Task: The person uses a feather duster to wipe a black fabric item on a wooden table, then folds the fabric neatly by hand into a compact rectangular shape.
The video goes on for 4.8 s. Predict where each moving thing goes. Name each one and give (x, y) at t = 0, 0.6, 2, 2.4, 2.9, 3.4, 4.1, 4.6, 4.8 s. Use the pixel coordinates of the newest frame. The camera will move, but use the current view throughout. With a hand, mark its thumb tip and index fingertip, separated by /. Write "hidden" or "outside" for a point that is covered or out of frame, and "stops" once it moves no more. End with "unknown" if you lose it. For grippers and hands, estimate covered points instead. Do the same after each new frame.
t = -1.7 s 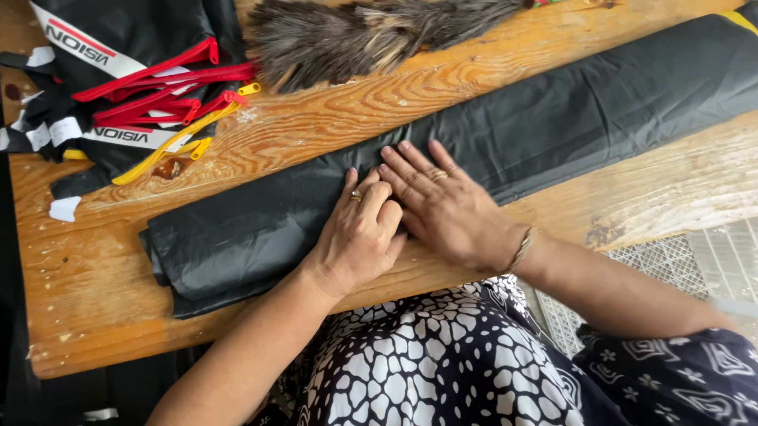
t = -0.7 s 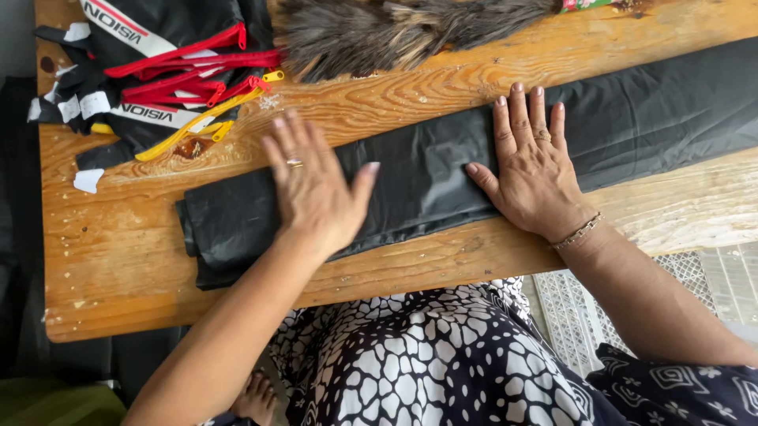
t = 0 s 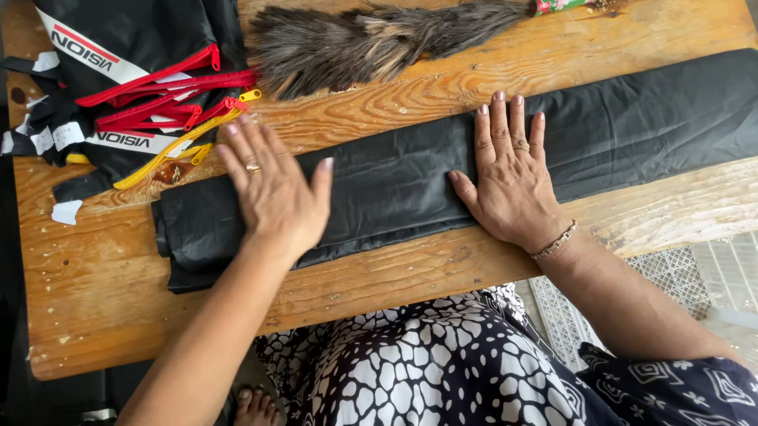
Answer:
black folded fabric with yellow stripe: (474, 168) (475, 165) (477, 166) (477, 166) (515, 156) (528, 153) (539, 157) (557, 150) (563, 150)
left hand: (329, 165)/(265, 127) (326, 163)/(274, 123) (347, 181)/(303, 133) (459, 183)/(427, 126) (342, 188)/(296, 144) (352, 208)/(314, 155) (369, 251)/(291, 163) (366, 255)/(293, 167) (393, 264)/(344, 169)
right hand: (450, 177)/(481, 109) (454, 175)/(486, 107) (456, 176)/(485, 107) (463, 178)/(492, 107) (426, 182)/(438, 113) (492, 136)/(541, 72) (444, 161)/(487, 92) (458, 170)/(484, 102) (492, 148)/(546, 91)

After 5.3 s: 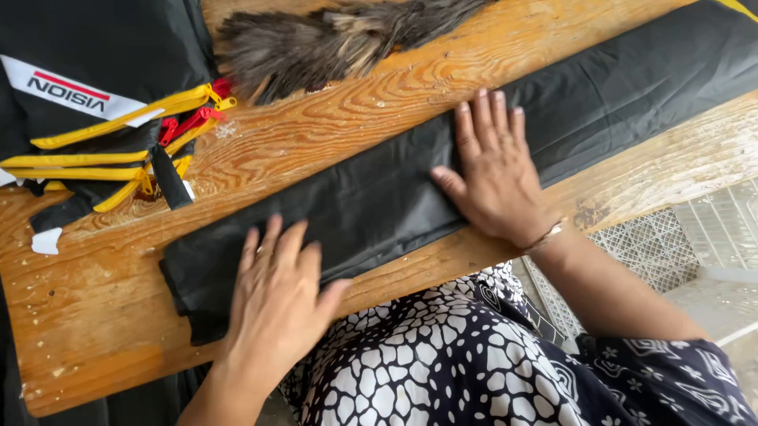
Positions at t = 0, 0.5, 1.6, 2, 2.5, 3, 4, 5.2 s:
black folded fabric with yellow stripe: (474, 163) (438, 194) (297, 253) (293, 255) (307, 249) (301, 249) (292, 250) (286, 243)
left hand: (346, 282)/(314, 249) (376, 243)/(345, 187) (400, 236)/(382, 186) (434, 254)/(415, 202) (423, 246)/(423, 211) (426, 251)/(420, 202) (402, 252)/(416, 204) (398, 202)/(378, 146)
right hand: (428, 167)/(458, 101) (480, 158)/(504, 100) (389, 261)/(384, 185) (488, 221)/(501, 236) (462, 237)/(473, 237) (409, 249)/(400, 198) (431, 187)/(436, 124) (398, 233)/(399, 163)

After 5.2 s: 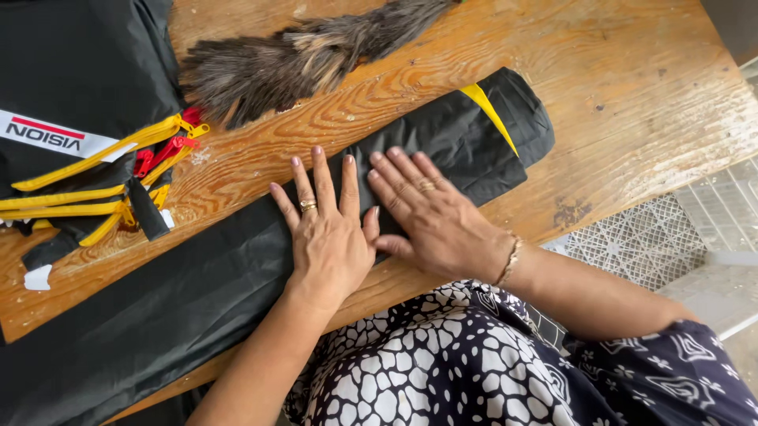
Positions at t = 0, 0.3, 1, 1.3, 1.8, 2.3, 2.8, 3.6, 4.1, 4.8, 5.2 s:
black folded fabric with yellow stripe: (261, 263) (264, 260) (259, 261) (242, 272) (270, 261) (272, 252) (284, 251) (286, 247) (286, 249) (282, 251) (294, 253)
left hand: (374, 211)/(348, 158) (375, 211)/(351, 160) (374, 215)/(345, 163) (346, 227)/(307, 169) (276, 264)/(245, 214) (348, 285)/(323, 265) (330, 194)/(311, 185) (325, 194)/(302, 163) (326, 200)/(297, 169) (338, 195)/(287, 166) (329, 199)/(296, 194)
right hand: (372, 245)/(368, 173) (482, 140)/(520, 86) (447, 137)/(458, 79) (366, 221)/(322, 156) (401, 194)/(396, 169) (459, 204)/(442, 181) (387, 216)/(393, 143) (432, 148)/(455, 82) (415, 153)/(433, 88) (342, 166)/(372, 151) (349, 149)/(397, 166)

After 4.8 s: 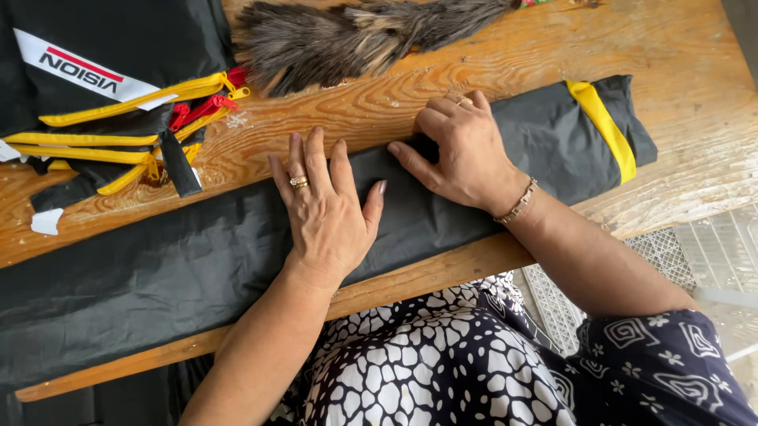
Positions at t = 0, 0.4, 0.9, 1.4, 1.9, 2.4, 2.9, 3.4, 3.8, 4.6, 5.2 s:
black folded fabric with yellow stripe: (317, 227) (325, 232) (330, 237) (331, 237) (398, 208) (418, 206) (407, 214) (412, 211) (406, 218) (405, 223) (416, 220)
left hand: (382, 180)/(338, 142) (369, 183)/(335, 174) (353, 184)/(329, 191) (360, 199)/(327, 189) (329, 192)/(306, 192) (353, 194)/(326, 188) (342, 195)/(319, 194) (350, 200)/(322, 190) (351, 221)/(321, 196) (355, 220)/(332, 209) (353, 210)/(322, 212)
right hand: (391, 151)/(421, 141) (398, 135)/(439, 160) (403, 153)/(440, 172) (417, 176)/(433, 153) (471, 135)/(481, 119) (431, 177)/(456, 105) (385, 231)/(381, 165) (378, 199)/(372, 156) (352, 187)/(388, 180) (344, 223)/(398, 204) (375, 187)/(398, 187)

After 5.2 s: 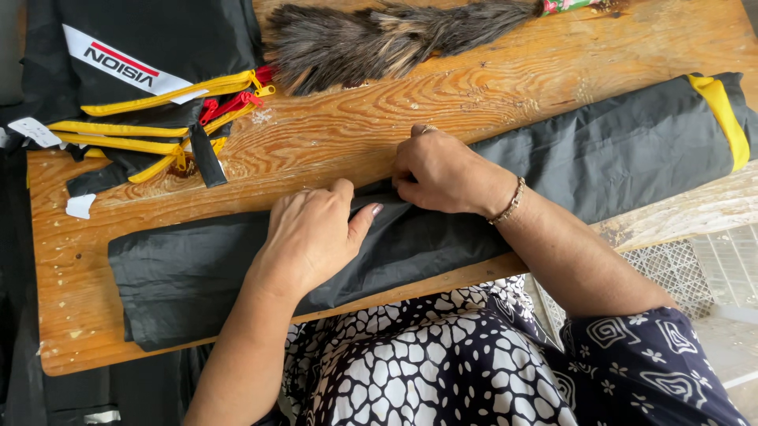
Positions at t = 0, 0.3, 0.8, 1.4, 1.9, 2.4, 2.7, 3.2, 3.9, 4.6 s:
black folded fabric with yellow stripe: (432, 221) (435, 216) (452, 177) (457, 167) (454, 165) (452, 160) (448, 160) (448, 161) (448, 158) (456, 156)
left hand: (372, 208)/(341, 209) (368, 219)/(336, 207) (347, 176)/(321, 174) (341, 162)/(322, 164) (340, 159)/(323, 160) (336, 156)/(317, 148) (337, 156)/(320, 151) (337, 153)/(319, 146) (334, 189)/(275, 155) (400, 238)/(348, 157)
right hand: (394, 188)/(416, 189) (399, 183)/(398, 179) (427, 122)/(429, 123) (445, 144)/(484, 79) (373, 206)/(375, 141) (346, 255)/(337, 186) (434, 143)/(466, 87) (427, 135)/(433, 79) (425, 139)/(436, 80) (424, 144)/(441, 79)

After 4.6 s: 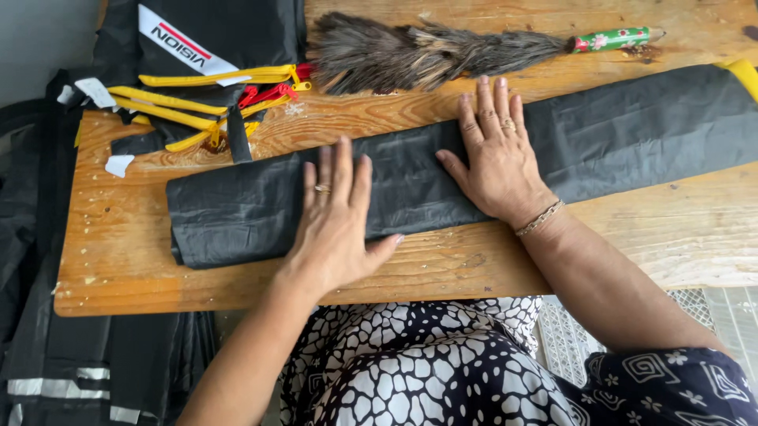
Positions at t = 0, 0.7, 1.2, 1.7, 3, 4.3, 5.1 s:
black folded fabric with yellow stripe: (468, 168) (478, 166) (488, 172) (450, 180) (567, 156) (483, 184) (490, 195)
left hand: (403, 239)/(365, 154) (397, 228)/(400, 216) (421, 232)/(395, 188) (348, 233)/(341, 226) (423, 207)/(392, 138) (304, 241)/(340, 192) (308, 244)/(330, 189)
right hand: (439, 153)/(464, 94) (424, 204)/(406, 162) (431, 206)/(411, 166) (390, 260)/(385, 185) (422, 262)/(447, 258) (506, 187)/(483, 153) (515, 215)/(496, 185)

